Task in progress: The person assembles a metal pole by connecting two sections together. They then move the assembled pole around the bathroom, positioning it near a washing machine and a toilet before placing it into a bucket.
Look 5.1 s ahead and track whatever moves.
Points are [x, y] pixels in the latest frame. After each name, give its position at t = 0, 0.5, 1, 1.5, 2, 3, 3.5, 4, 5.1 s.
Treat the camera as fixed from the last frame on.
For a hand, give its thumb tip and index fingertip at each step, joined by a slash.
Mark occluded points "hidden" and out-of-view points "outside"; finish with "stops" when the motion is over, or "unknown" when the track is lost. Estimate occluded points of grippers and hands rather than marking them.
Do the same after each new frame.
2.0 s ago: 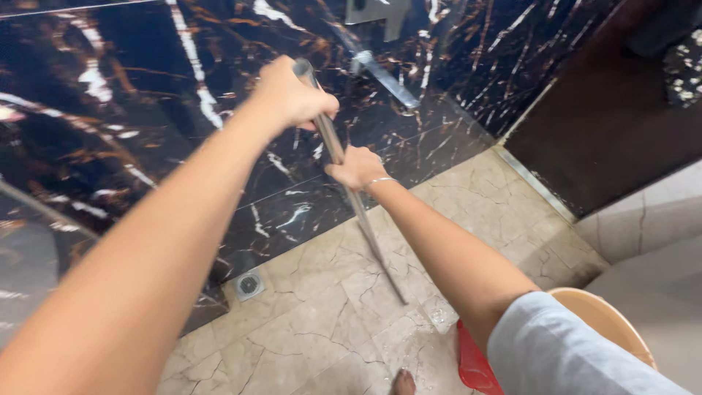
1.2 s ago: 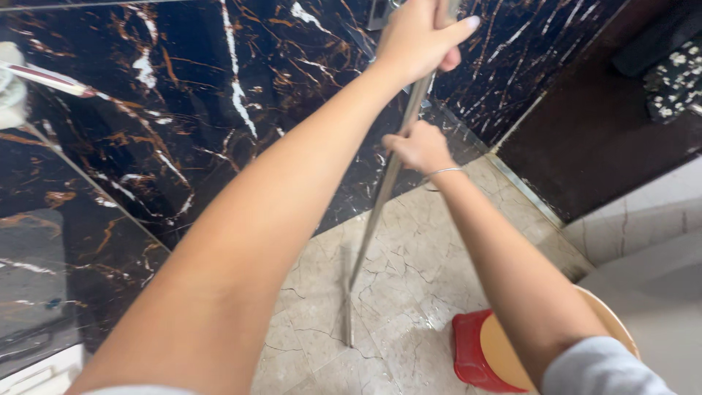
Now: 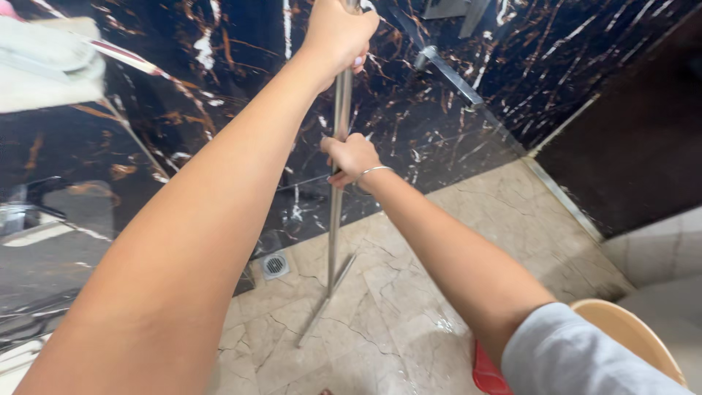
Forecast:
metal floor squeegee with long pole: [338, 181] [352, 143] [613, 140] outside outside outside outside outside outside
dark brown wooden door: [631, 126] [631, 126] [631, 126] [631, 126] [631, 126] outside outside outside outside
left hand: [374, 17]/[365, 35] outside/[419, 7] outside outside outside outside outside outside outside
right hand: [324, 144]/[332, 163] [349, 124]/[353, 139] [610, 131]/[602, 146] outside outside outside outside outside outside

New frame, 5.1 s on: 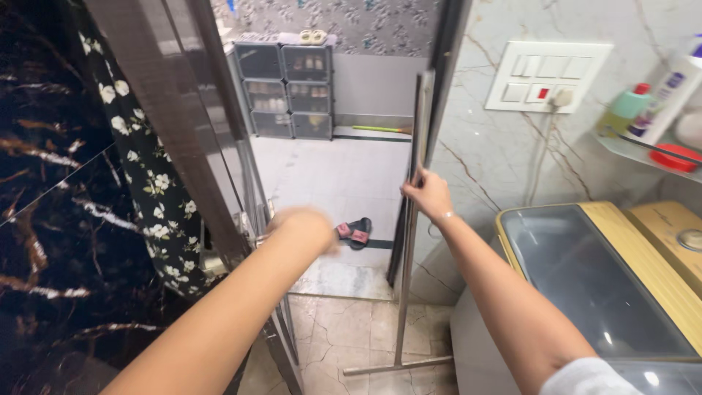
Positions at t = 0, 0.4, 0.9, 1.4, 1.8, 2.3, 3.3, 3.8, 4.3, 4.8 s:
metal floor squeegee with long pole: [410, 230] [351, 200] [305, 194] [280, 213] [279, 220] [289, 255] [296, 275] [300, 286] [338, 321] [351, 324]
dark brown wooden door: [203, 154] [84, 215] [84, 215] [84, 215] [84, 215] [84, 215] [84, 215] [84, 215] [156, 259] [272, 247]
left hand: [336, 251]/[312, 233] [329, 165]/[319, 99] [289, 181]/[291, 153] [279, 189]/[266, 196] [265, 195]/[254, 208] [272, 192]/[255, 198] [269, 233]/[255, 238] [242, 234]/[149, 135] [81, 131]/outside [318, 136]/[233, 102]
right hand: [404, 188]/[410, 187] [337, 161]/[348, 146] [293, 197]/[302, 184] [274, 224]/[285, 217] [273, 230]/[286, 231] [273, 245]/[285, 245] [280, 269]/[290, 263] [288, 279]/[297, 269] [330, 309]/[328, 304] [345, 322]/[339, 314]

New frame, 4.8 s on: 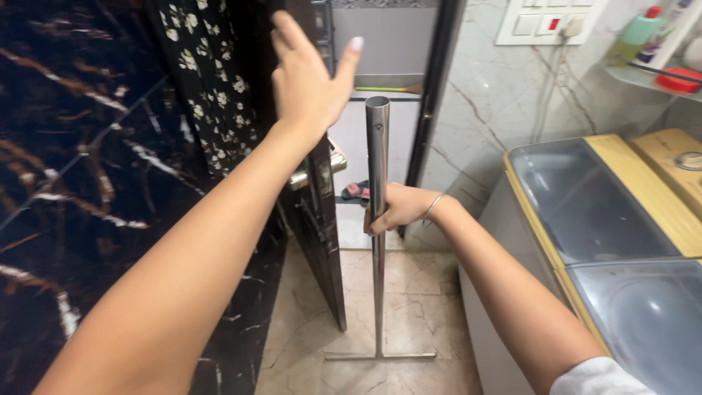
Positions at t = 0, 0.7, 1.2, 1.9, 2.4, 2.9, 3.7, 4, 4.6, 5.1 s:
metal floor squeegee with long pole: [378, 236] [405, 207] [326, 207] [291, 218] [276, 222] [287, 225] [269, 338] [268, 329] [270, 254] [260, 265]
dark brown wooden door: [307, 165] [354, 150] stops
left hand: [354, 46]/[275, 14] [459, 51]/[452, 80] [346, 86]/[322, 127] [281, 129]/[272, 161] [240, 121]/[235, 158] [240, 131]/[243, 163] [206, 176]/[206, 210] [211, 186]/[211, 222] [257, 231]/[253, 247] [241, 250]/[242, 266]
right hand: [374, 233]/[367, 229] [400, 198]/[401, 195] [312, 195]/[325, 191] [276, 193]/[291, 189] [251, 197]/[262, 193] [258, 200]/[267, 201] [232, 293]/[253, 300] [236, 281]/[251, 292] [274, 252]/[287, 246] [267, 268]/[281, 259]

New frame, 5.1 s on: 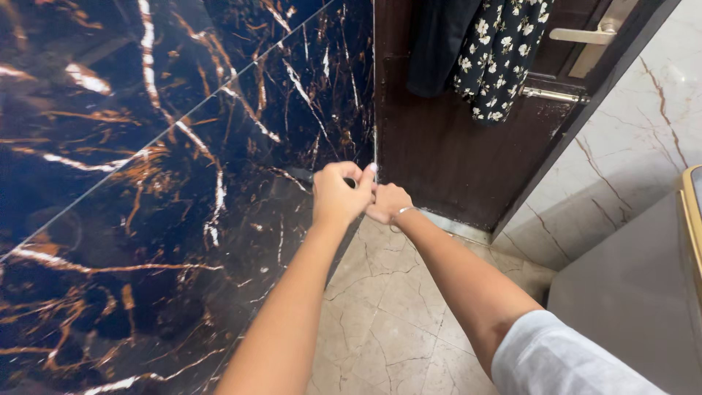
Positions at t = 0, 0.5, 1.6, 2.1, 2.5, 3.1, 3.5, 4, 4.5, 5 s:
metal floor squeegee with long pole: [367, 195] [347, 246] [420, 375] [569, 263] [575, 212] [641, 138] outside [699, 173] [659, 189] [674, 151]
left hand: [374, 168]/[366, 183] [339, 210]/[340, 236] [559, 271]/[500, 290] [691, 213]/[656, 212] [682, 159]/[659, 162] outside outside outside outside outside
right hand: [364, 203]/[375, 202] [339, 252]/[354, 243] [416, 313]/[420, 309] [547, 244]/[561, 253] [559, 199]/[563, 189] [648, 130]/[664, 148] outside outside outside outside

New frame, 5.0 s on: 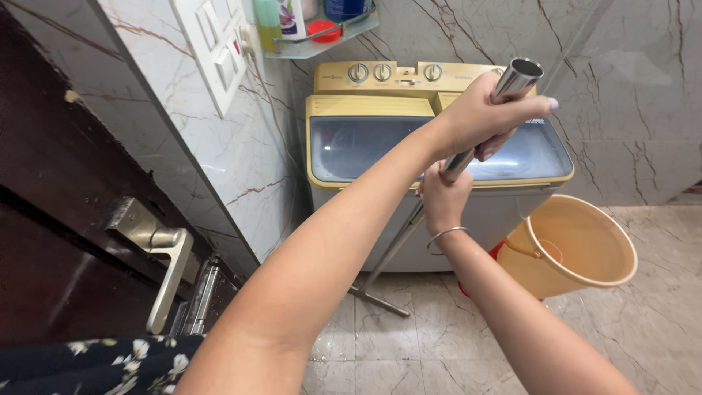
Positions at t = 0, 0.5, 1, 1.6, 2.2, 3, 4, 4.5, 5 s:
metal floor squeegee with long pole: [424, 206] [338, 204] [374, 189] [403, 176] [406, 176] [508, 221] [455, 235] [549, 264] outside
left hand: [549, 106]/[514, 124] [377, 81]/[366, 116] [441, 51]/[412, 83] [481, 72]/[444, 66] [396, 230]/[374, 201] [501, 234]/[493, 241] [433, 258]/[414, 254] [507, 275]/[497, 272] outside
right hand: [433, 162]/[428, 178] [329, 164]/[338, 180] [363, 143]/[373, 155] [409, 89]/[410, 96] [417, 129]/[432, 144] [572, 145]/[588, 167] [508, 168]/[512, 194] [637, 205]/[651, 229] outside

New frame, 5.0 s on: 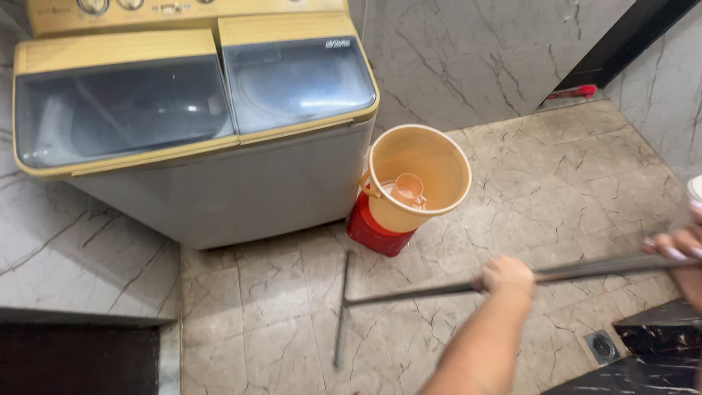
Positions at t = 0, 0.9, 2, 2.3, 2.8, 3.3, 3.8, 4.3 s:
metal floor squeegee with long pole: [516, 279] [327, 245] [632, 328] outside outside outside outside outside
left hand: [522, 281]/[513, 278] [319, 271]/[308, 254] [608, 340]/[582, 324] [661, 379]/[626, 359] outside outside outside outside
right hand: [662, 217]/[680, 243] [362, 174]/[372, 205] outside outside outside outside outside outside

